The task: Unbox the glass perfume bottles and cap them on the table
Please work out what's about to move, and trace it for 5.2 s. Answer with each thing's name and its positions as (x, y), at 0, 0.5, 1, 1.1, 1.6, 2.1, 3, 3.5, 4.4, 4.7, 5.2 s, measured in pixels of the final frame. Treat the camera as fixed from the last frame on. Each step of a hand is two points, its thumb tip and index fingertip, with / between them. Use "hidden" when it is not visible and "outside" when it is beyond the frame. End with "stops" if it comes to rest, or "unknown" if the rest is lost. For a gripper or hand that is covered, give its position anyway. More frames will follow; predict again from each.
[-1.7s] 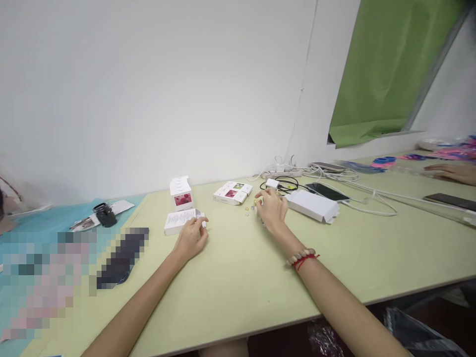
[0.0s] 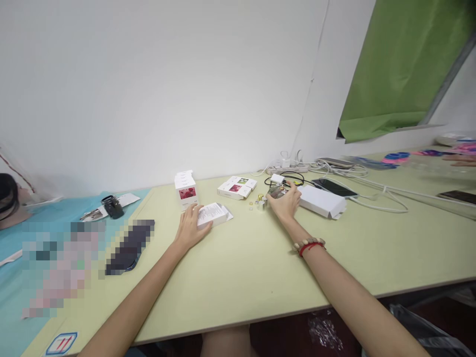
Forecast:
white perfume box with green picture: (210, 214) (211, 214) (216, 214) (216, 214) (209, 206) (211, 207) (212, 207) (212, 208) (217, 210) (213, 215) (224, 205)
white cardboard insert: hidden hidden (230, 206) (231, 205) (244, 186) (265, 186) (305, 187) (309, 190) (315, 203) stops
left hand: (210, 223)/(205, 208) (211, 224)/(205, 208) (211, 226)/(211, 210) (209, 226)/(211, 210) (204, 222)/(197, 200) (204, 223)/(200, 200) (204, 223)/(201, 201) (204, 224)/(202, 201) (212, 226)/(208, 203) (206, 217)/(207, 206) (183, 209)/(186, 205)
right hand: (271, 193)/(288, 184) (269, 190)/(282, 178) (230, 210)/(231, 208) (230, 210)/(231, 208) (263, 185)/(262, 182) unknown

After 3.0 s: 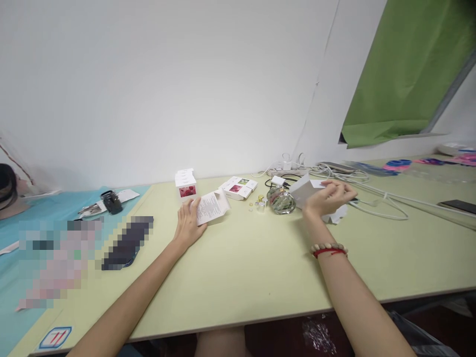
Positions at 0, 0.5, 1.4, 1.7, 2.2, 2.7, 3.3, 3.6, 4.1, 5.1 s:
white perfume box with green picture: (212, 206) (213, 207) (217, 209) (213, 214) (223, 204) (227, 202) (217, 204) (215, 206) (212, 207) (221, 201)
white cardboard insert: (306, 190) (310, 194) (317, 206) stops
left hand: (203, 222)/(201, 200) (204, 223)/(202, 200) (212, 225)/(208, 202) (206, 216)/(207, 205) (183, 207)/(186, 203) (187, 213)/(183, 205) (189, 214)/(179, 198) (190, 216)/(179, 196) (191, 216)/(190, 202) (193, 218)/(196, 209)
right hand: (332, 188)/(324, 186) (321, 189)/(330, 184) (242, 204)/(242, 189) (224, 223)/(221, 202) (234, 211)/(240, 193) (236, 205)/(247, 193) (230, 215)/(232, 203) (231, 216)/(229, 208) (227, 222)/(226, 217) (224, 228)/(222, 211)

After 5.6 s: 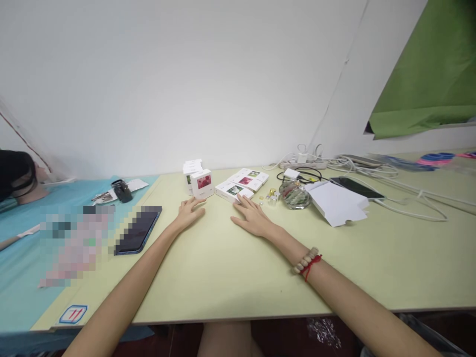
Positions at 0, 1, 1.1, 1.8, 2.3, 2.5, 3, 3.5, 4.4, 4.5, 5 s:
white perfume box with red picture: (202, 183) (202, 185) (200, 185) (202, 186) (202, 185) (200, 186) (202, 187) (215, 194) (220, 208) (218, 212) (221, 215)
left hand: (204, 210)/(206, 202) (206, 206)/(208, 202) (207, 207)/(209, 206) (209, 211)/(211, 197) (214, 213)/(212, 199) (213, 215)/(210, 201) (213, 214)/(212, 204) (218, 223)/(223, 214) (223, 229)/(212, 192) (225, 231)/(215, 193) (225, 229)/(222, 198)
right hand: (233, 219)/(233, 204) (233, 219)/(233, 205) (233, 219)/(233, 202) (234, 220)/(232, 204) (233, 219)/(230, 206) (234, 215)/(230, 206) (224, 212)/(227, 197) (222, 205)/(228, 187) (219, 228)/(224, 191) (218, 233)/(222, 194) (216, 232)/(219, 197)

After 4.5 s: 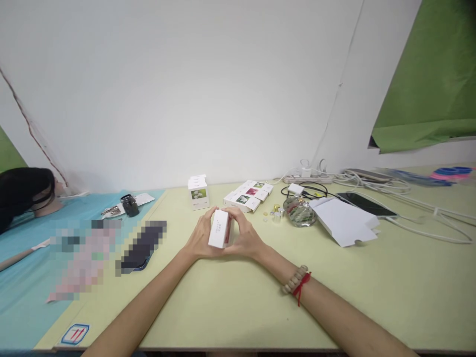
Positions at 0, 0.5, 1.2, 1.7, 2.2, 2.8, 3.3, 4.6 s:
left hand: (228, 249)/(217, 210) (227, 246)/(224, 215) (222, 239)/(226, 215) (220, 235)/(224, 215) (221, 237)/(224, 220) (221, 239)/(224, 220) (222, 238)/(225, 220) (221, 236)/(220, 216)
right hand: (220, 250)/(224, 211) (218, 250)/(221, 214) (221, 235)/(220, 214) (221, 230)/(221, 213) (227, 225)/(227, 210) (231, 217)/(232, 210) (229, 216)/(231, 211) (226, 233)/(225, 230)

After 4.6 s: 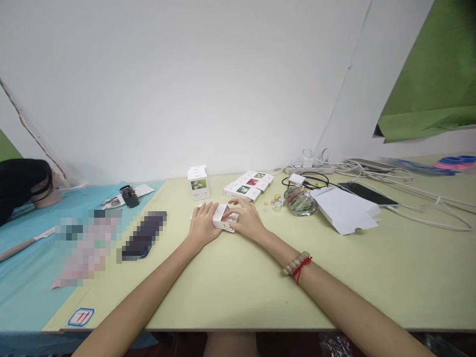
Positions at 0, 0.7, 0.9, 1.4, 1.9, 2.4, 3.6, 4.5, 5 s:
white perfume box with red picture: (219, 216) (212, 217) (208, 217) (207, 216) (199, 209) (189, 209) stops
round glass perfume bottle with pink tint: hidden hidden hidden (230, 215) (219, 209) (234, 217) (223, 220) stops
left hand: (222, 225)/(221, 206) (217, 226)/(222, 208) (217, 226)/(227, 209) (221, 228)/(232, 214) (208, 219)/(216, 203) (201, 215)/(199, 193) (228, 228)/(231, 215) stops
right hand: (226, 222)/(226, 219) (226, 222)/(220, 216) (225, 218)/(223, 215) (228, 219)/(225, 215) (235, 203)/(234, 200) (236, 200)/(234, 198) (227, 208)/(225, 202) stops

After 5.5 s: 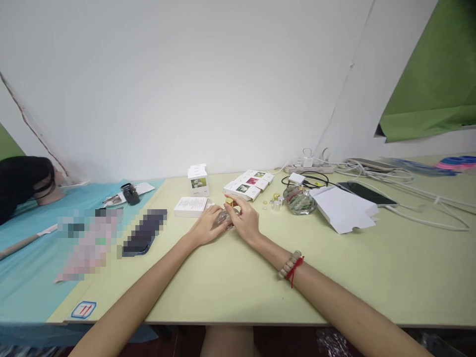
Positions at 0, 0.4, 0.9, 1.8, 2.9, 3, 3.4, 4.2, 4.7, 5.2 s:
gold perfume cap: (230, 201) (238, 200) (241, 205) (263, 197) (268, 201) (266, 202) (267, 195) (270, 197) (265, 202) (263, 201)
right hand: (228, 205)/(225, 196) (234, 200)/(232, 196) (238, 210)/(237, 204) (262, 195)/(262, 193) (267, 203)/(269, 207) (267, 202)/(269, 207) (262, 195)/(266, 195) (268, 197)/(268, 197) (261, 202)/(267, 203) (259, 205)/(260, 200)

